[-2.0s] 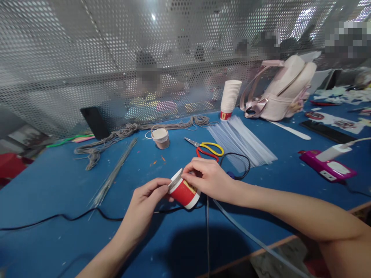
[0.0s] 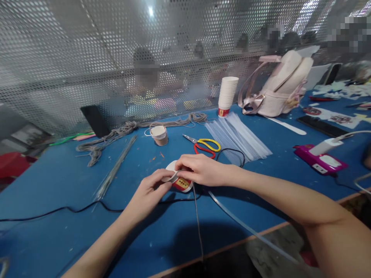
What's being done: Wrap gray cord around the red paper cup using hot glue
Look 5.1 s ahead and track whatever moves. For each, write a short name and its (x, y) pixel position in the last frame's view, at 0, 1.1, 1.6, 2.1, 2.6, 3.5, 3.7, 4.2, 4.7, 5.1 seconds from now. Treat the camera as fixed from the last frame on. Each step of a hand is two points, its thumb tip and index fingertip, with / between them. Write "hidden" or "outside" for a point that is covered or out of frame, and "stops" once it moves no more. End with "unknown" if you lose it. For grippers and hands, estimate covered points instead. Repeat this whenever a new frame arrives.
red paper cup: (181, 181) (178, 180) (171, 173) (175, 176) (173, 176) (171, 170) (173, 170) stops
gray cord: (197, 210) (193, 210) (193, 217) (186, 217) (182, 216) (180, 209) (182, 209) (184, 212) stops
blue hot glue gun: (224, 169) (224, 169) (224, 169) (200, 177) (197, 180) (201, 182) (199, 185) (198, 190) (199, 189) (200, 189)
left hand: (172, 182)/(179, 178) (175, 176)/(177, 175) (174, 179)/(176, 179) (171, 180)/(173, 180) (166, 179)/(170, 177) (165, 178)/(169, 178) (168, 179)/(171, 179) (170, 179)/(173, 179) stops
right hand: (177, 175)/(175, 176) (175, 169)/(167, 169) (176, 186)/(171, 184) (207, 189)/(207, 183) (211, 183)/(193, 175) (201, 194)/(198, 187) (200, 197)/(197, 192) (199, 200)/(198, 196) stops

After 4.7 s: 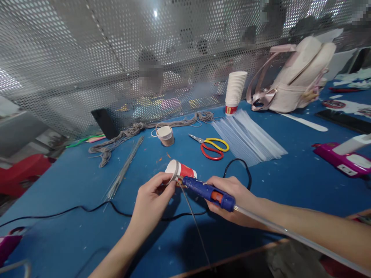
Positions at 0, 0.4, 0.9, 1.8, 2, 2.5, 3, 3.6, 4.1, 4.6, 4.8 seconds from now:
red paper cup: (181, 171) (181, 172) (181, 172) (181, 179) (180, 178) (181, 179) (181, 178) (182, 181) stops
blue hot glue gun: (208, 192) (209, 192) (210, 192) (213, 188) (213, 189) (213, 190) (212, 192) (213, 186) (214, 188) (216, 184) (216, 185)
left hand: (176, 181)/(180, 181) (177, 181)/(181, 182) (176, 181)/(180, 183) (174, 182)/(179, 184) (174, 182)/(179, 183) (174, 183)/(180, 183) (175, 183)/(180, 184) (174, 182)/(179, 183) (173, 183)/(177, 185) stops
right hand: (209, 202)/(207, 197) (209, 202)/(207, 197) (211, 200)/(209, 196) (211, 199)/(211, 197) (211, 201)/(211, 197) (211, 199)/(212, 198) (210, 203)/(211, 201) (211, 198)/(214, 197) (212, 200)/(213, 198) (213, 195)/(217, 196) (213, 196)/(219, 198)

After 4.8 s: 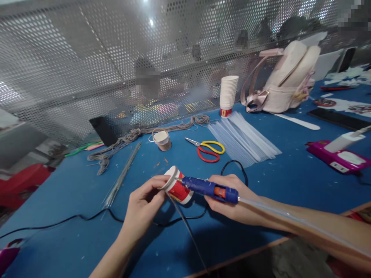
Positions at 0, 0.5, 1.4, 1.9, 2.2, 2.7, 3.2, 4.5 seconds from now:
red paper cup: (179, 187) (177, 187) (178, 188) (178, 187) (176, 186) (177, 187) (173, 181) (173, 175)
gray cord: (185, 221) (184, 221) (184, 222) (185, 223) (185, 223) (184, 223) (180, 220) (207, 226)
blue hot glue gun: (210, 188) (210, 190) (210, 187) (209, 186) (209, 189) (210, 185) (210, 172) (225, 166)
left hand: (167, 188)/(171, 190) (165, 190)/(169, 193) (166, 190)/(169, 193) (167, 190)/(171, 194) (167, 191)/(171, 195) (167, 190)/(171, 194) (163, 185)/(166, 187) (170, 186)/(175, 183)
right hand: (208, 199)/(214, 201) (208, 200)/(215, 202) (208, 198)/(217, 200) (209, 198)/(218, 199) (208, 199)/(218, 201) (208, 197)/(217, 199) (221, 177)/(214, 171) (177, 185)/(175, 190)

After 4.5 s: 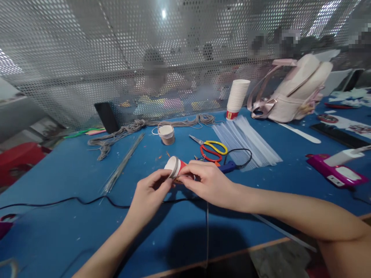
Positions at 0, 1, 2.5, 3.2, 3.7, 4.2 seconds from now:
red paper cup: (177, 168) (184, 182) (184, 185) (184, 187) (185, 188) (176, 184)
left hand: (174, 178)/(178, 177) (177, 182)/(181, 182) (176, 181)/(178, 186) (175, 182)/(176, 188) (174, 184)/(176, 189) (150, 166)/(164, 168)
right hand: (182, 179)/(179, 182) (185, 173)/(184, 178) (187, 172)/(185, 176) (187, 172)/(186, 175) (186, 174)/(179, 171) (188, 174)/(187, 172)

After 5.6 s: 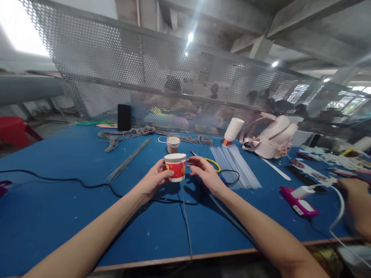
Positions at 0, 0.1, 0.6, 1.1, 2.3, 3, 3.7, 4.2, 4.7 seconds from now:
red paper cup: (175, 168) (176, 169) (183, 172) (189, 173) (187, 175) (187, 173) (185, 167) (181, 165) (176, 169)
gray cord: (185, 212) (183, 213) (190, 220) (189, 215) (194, 211) (194, 209) (195, 211) (196, 211) (194, 218)
left hand: (177, 171)/(176, 160) (177, 172)/(174, 160) (182, 182)/(177, 168) (186, 188)/(184, 171) (185, 186)/(184, 165) (179, 181)/(184, 164) (183, 185)/(179, 162) (182, 185)/(174, 162) (169, 182)/(169, 167)
right hand: (189, 168)/(189, 161) (188, 170)/(188, 160) (185, 184)/(188, 156) (196, 181)/(192, 155) (189, 181)/(189, 158) (188, 177)/(190, 158) (183, 172)/(190, 153) (180, 170)/(185, 152) (171, 178)/(180, 157)

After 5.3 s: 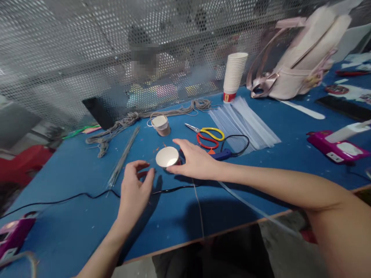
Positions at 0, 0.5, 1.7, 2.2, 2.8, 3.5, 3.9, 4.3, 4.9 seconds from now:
red paper cup: (169, 159) (170, 159) (170, 159) (170, 159) (168, 157) (174, 167) (175, 167) (175, 168) (170, 162)
gray cord: (198, 203) (198, 203) (198, 193) (198, 196) (196, 195) (197, 196) (197, 196) (197, 197) (199, 215)
left hand: (152, 168)/(147, 164) (152, 172)/(147, 183) (167, 177)/(167, 189) (162, 186)/(157, 197) (173, 166)/(173, 160) (169, 168)/(171, 166) (171, 167)/(173, 166) (169, 167)/(171, 168) (163, 164)/(163, 168)
right hand: (168, 169)/(170, 142) (193, 148)/(191, 138) (189, 158)/(185, 160) (184, 160)/(185, 163) (178, 161)/(180, 163) (177, 160)/(179, 163) (176, 157)/(180, 162) (177, 157)/(180, 162) (179, 197)/(180, 191)

